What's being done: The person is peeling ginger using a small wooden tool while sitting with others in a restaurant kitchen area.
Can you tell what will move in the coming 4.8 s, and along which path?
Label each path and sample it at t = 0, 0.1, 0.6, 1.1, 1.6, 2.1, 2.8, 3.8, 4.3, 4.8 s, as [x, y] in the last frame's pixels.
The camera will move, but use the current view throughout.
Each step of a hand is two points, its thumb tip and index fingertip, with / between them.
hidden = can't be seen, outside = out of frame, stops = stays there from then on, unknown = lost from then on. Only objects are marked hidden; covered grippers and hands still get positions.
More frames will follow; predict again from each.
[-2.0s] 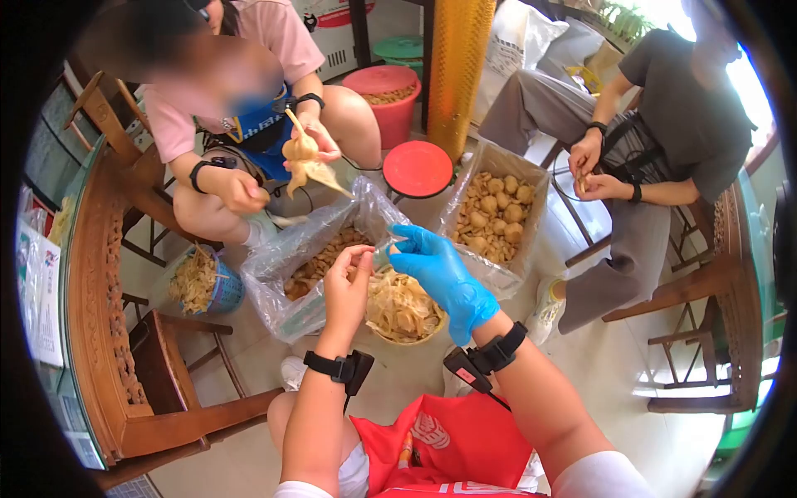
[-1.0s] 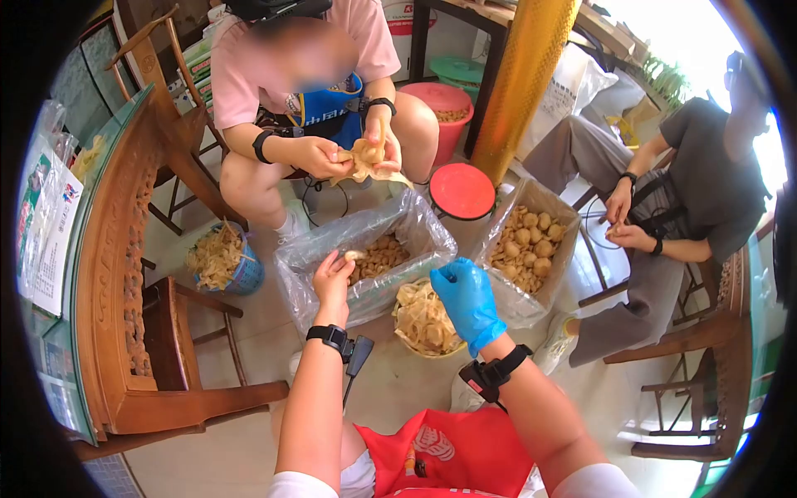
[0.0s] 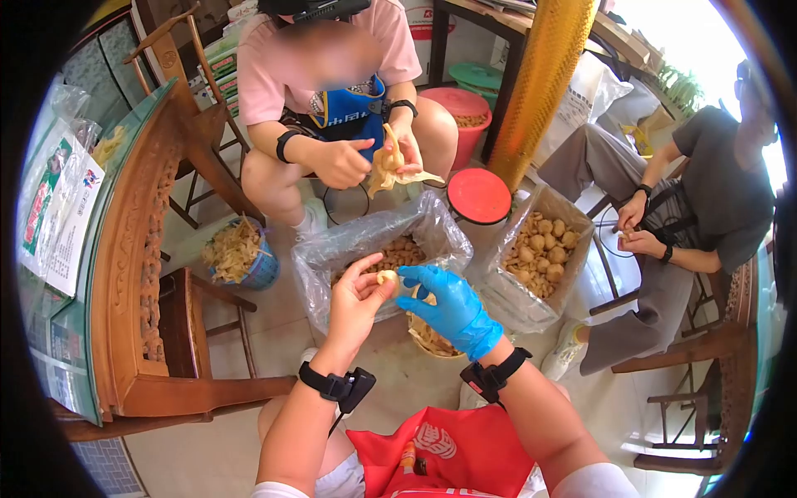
small garlic clove: [387, 276] [384, 277] [391, 291] [392, 294] [386, 297] [387, 290] [375, 290] [404, 288] [397, 304] [381, 298]
left hand: [393, 281]/[387, 259] [389, 284]/[383, 264] [396, 294]/[385, 284] [396, 295]/[389, 280] [385, 308]/[386, 273] [385, 299]/[380, 275] [381, 293]/[376, 284] [405, 293]/[402, 281] [396, 306]/[403, 297] [379, 305]/[386, 291]
right hand: [405, 300]/[407, 271] [398, 303]/[399, 274] [406, 298]/[401, 276] [404, 286]/[410, 286] [397, 301]/[393, 292] [400, 279]/[395, 281] [445, 279]/[444, 279] [415, 289]/[419, 289] [410, 301]/[409, 303] [386, 293]/[388, 298]

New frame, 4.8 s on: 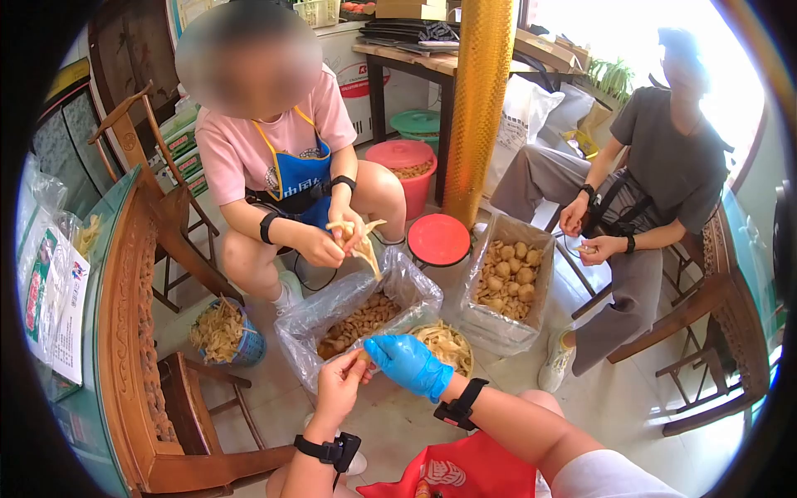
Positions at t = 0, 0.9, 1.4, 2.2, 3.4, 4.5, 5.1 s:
small garlic clove: [365, 355] hidden hidden hidden [355, 337] [385, 331] [391, 330]
left hand: [365, 361]/[368, 348] [412, 338]/[409, 325] [399, 343]/[403, 333] [384, 345]/[382, 339] [348, 335]/[355, 329] [385, 335]/[382, 327] [393, 335]/[389, 327]
right hand: [368, 350]/[371, 354] [415, 319]/[415, 334] [410, 323]/[398, 342] [387, 329]/[384, 347] [401, 335]/[410, 335] [402, 340]/[403, 335] [406, 339]/[409, 336]

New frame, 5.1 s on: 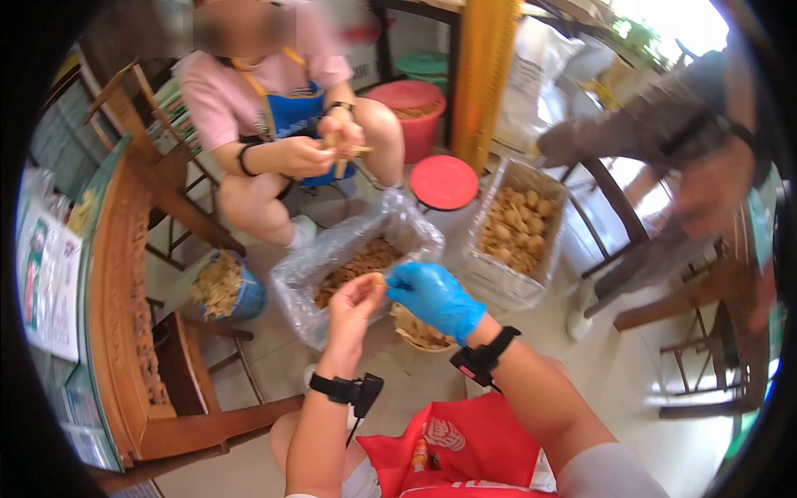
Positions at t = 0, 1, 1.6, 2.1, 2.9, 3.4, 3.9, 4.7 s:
small garlic clove: [379, 280] [343, 279] [339, 283] [342, 287] hidden hidden hidden hidden
left hand: [381, 286]/[379, 276] [349, 283]/[339, 276] [345, 290]/[338, 278] [335, 287]/[343, 276] [343, 265]/[328, 280] [352, 286]/[348, 280] [327, 349]/[311, 331] [301, 385]/[285, 358]
right hand: [395, 291]/[399, 287] [354, 289]/[361, 295] [401, 254]/[401, 262] [417, 280]/[422, 277] [437, 294]/[450, 290] [462, 294]/[471, 290] [367, 299]/[368, 279] [345, 308]/[343, 298]

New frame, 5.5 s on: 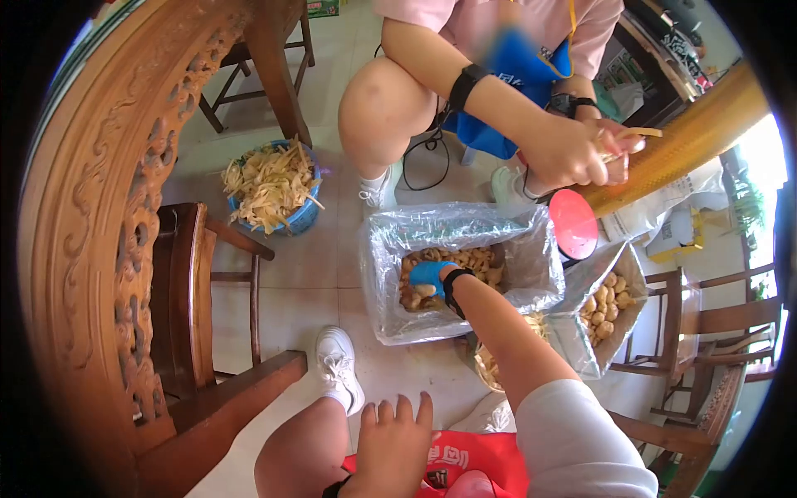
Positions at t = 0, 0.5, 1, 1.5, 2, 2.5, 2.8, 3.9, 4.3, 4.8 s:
whole pickled garlic bulb with stem: [425, 291] [486, 258] [487, 270] [482, 266] [476, 264] [471, 263] [469, 262] [514, 300] [536, 320] [550, 382]
left hand: [427, 430]/[420, 395] [451, 420]/[444, 398] [486, 398]/[479, 384] [483, 401]/[468, 377] [468, 396]/[466, 386] [470, 394]/[469, 386] [472, 396]/[471, 386] [478, 397]/[475, 389] [513, 384]/[511, 354] [561, 383]/[555, 354]
right hand: [415, 286]/[419, 286] [473, 256]/[465, 251] [484, 262]/[479, 265] [477, 235]/[470, 248] [469, 255]/[472, 255] [477, 257]/[480, 251] [468, 234]/[458, 251] [477, 257]/[485, 260] [542, 284]/[522, 291] [587, 376]/[583, 356]

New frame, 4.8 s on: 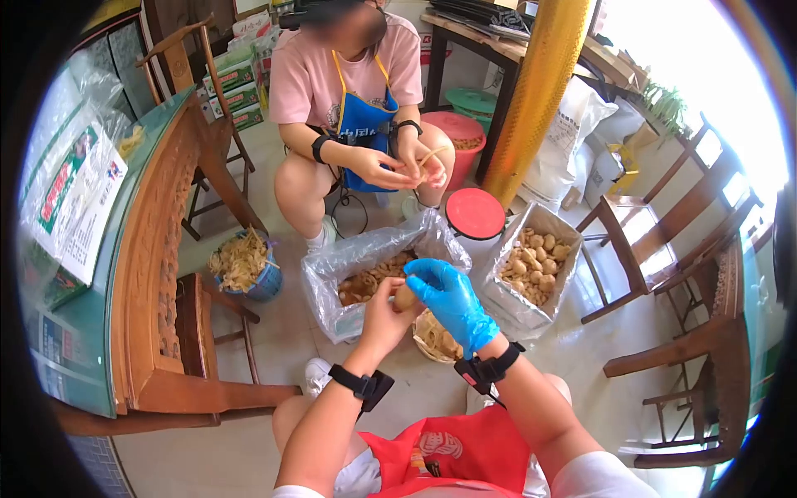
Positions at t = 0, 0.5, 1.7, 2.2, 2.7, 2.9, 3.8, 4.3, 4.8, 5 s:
whole pickled garlic bulb with stem: [405, 296] [408, 285] [425, 309] [431, 310] [412, 273] [414, 288] hidden hidden hidden hidden
left hand: [425, 300]/[410, 281] [424, 297]/[407, 281] [413, 286]/[412, 277] [416, 283]/[418, 275] [388, 261]/[381, 253] [399, 266]/[395, 263] [322, 269]/[311, 263] [330, 258]/[319, 253] [349, 242]/[340, 238] [371, 249]/[371, 250]
right hand: [415, 276]/[415, 268] [423, 278]/[428, 279] [427, 281]/[422, 290] [423, 290]/[424, 286] [458, 259]/[455, 262] [459, 258]/[460, 256] [368, 258]/[365, 265] [366, 257]/[361, 263] [352, 246]/[344, 246] [374, 245]/[366, 252]

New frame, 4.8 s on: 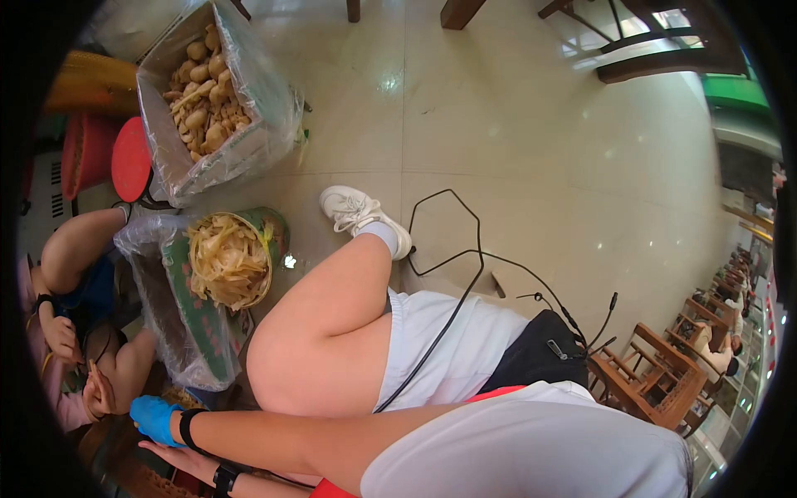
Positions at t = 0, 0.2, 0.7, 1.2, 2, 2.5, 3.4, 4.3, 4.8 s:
whole pickled garlic bulb with stem: hidden hidden [161, 419] [162, 414] [156, 402] [151, 397] [156, 413] [150, 393] [162, 403]
left hand: [142, 441]/[141, 425] [140, 427]/[141, 403] [154, 418]/[138, 404] [154, 412]/[149, 411] [149, 411]/[142, 402] [144, 405]/[140, 395] [143, 421]/[141, 413] [171, 400]/[141, 392] [171, 398]/[151, 393]
right hand: [143, 435]/[146, 430] [136, 411]/[144, 410] [142, 403]/[149, 407] [146, 406]/[150, 403] [135, 383]/[142, 388] [133, 384]/[138, 388] [148, 396]/[125, 381] [158, 407]/[144, 378] [152, 401]/[146, 395]

